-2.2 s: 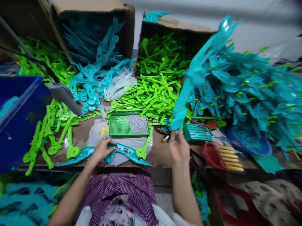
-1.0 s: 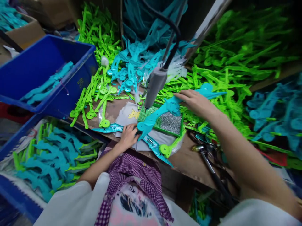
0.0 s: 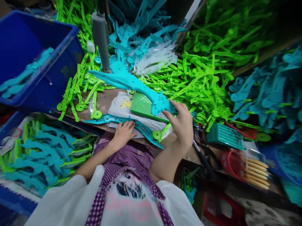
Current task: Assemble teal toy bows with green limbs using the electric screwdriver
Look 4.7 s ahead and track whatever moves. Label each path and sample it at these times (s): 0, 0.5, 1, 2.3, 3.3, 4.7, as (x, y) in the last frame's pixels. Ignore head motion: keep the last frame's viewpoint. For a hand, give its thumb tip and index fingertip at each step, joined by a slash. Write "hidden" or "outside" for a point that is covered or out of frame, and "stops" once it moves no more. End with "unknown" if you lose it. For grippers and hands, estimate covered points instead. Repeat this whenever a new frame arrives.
teal bow cover shell: (153, 99) (151, 113) (151, 113) (124, 120) (127, 121) (128, 123)
teal bow base with green limbs: (134, 124) (136, 125) (138, 125) (116, 123) (143, 133) hidden
right hand: (165, 110)/(168, 101) (151, 124)/(150, 122) (143, 132)/(141, 130) (138, 128)/(136, 122) (140, 125)/(136, 119) (156, 140)/(154, 133)

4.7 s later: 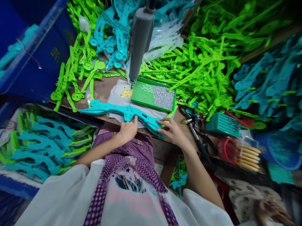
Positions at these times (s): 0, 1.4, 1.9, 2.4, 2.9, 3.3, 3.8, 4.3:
teal bow cover shell: (129, 113) (129, 114) (132, 114) (132, 115) (133, 115) (132, 116) (135, 116) (135, 115)
left hand: (136, 126)/(135, 116) (119, 115)/(122, 107) (122, 115)/(125, 105) (93, 118)/(90, 118) (99, 117)/(99, 118) (94, 121)/(93, 121) (104, 118)/(102, 104) (120, 114)/(124, 106)
right hand: (158, 129)/(155, 123) (155, 133)/(157, 125) (134, 124)/(133, 115) (106, 111)/(104, 102) (104, 109)/(103, 103) (102, 114)/(104, 107) (106, 113)/(109, 104) (142, 120)/(140, 112)

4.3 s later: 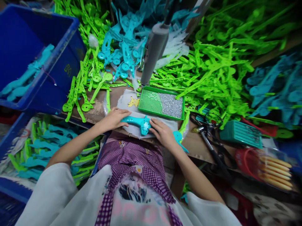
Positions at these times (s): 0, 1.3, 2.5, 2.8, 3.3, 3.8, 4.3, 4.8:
gray electric screwdriver: (154, 53) hidden (170, 68) (198, 65) (173, 101) (164, 100) (175, 101) (175, 69)
left hand: (129, 124)/(132, 115) (136, 124)/(138, 119) stops

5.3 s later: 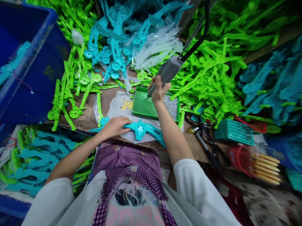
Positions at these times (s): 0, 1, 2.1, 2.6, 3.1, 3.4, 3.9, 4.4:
gray electric screwdriver: (167, 73) (184, 127) (167, 134) (166, 115) (165, 109) (172, 77) (162, 69) (172, 68)
left hand: (130, 129)/(132, 124) (129, 129)/(132, 124) (130, 130)/(133, 125) (100, 119)/(96, 119) (106, 120)/(103, 116) (109, 119)/(103, 115) stops
right hand: (158, 76)/(151, 81) (175, 131)/(159, 119) (155, 142)/(147, 130) (154, 122)/(149, 112) (153, 115)/(149, 107) (160, 79)/(154, 82) (154, 70)/(150, 76) (167, 67)/(158, 70)

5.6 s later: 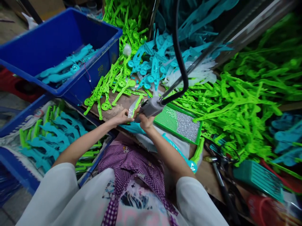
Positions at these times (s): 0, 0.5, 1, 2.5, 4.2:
teal bow cover shell: (158, 135) (160, 140) (163, 141) (158, 138) (158, 139)
gray electric screwdriver: (151, 108) (207, 100) (204, 92) (149, 112) (139, 114)
left hand: (135, 121)/(130, 115) (127, 126)/(126, 115) (129, 126)/(123, 124) (128, 126)/(123, 125) (126, 132)/(124, 126)
right hand: (138, 110)/(137, 109) (198, 98)/(188, 99) (196, 91)/(185, 93) (136, 118)/(132, 110) (123, 121)/(127, 120)

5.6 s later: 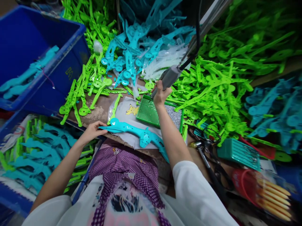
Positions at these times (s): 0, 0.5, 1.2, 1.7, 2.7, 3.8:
gray electric screwdriver: (168, 80) (169, 80) (153, 114) (130, 112) (170, 80) (153, 115)
left hand: (108, 131)/(106, 127) (108, 131)/(106, 127) (124, 130)/(127, 116) (122, 132)/(124, 123) (132, 133)/(133, 127) (133, 133)/(134, 127)
right hand: (160, 80)/(154, 84) (160, 81)/(154, 84) (138, 121)/(133, 114) (116, 119)/(120, 118) (163, 81)/(155, 84) (140, 121)/(136, 114)

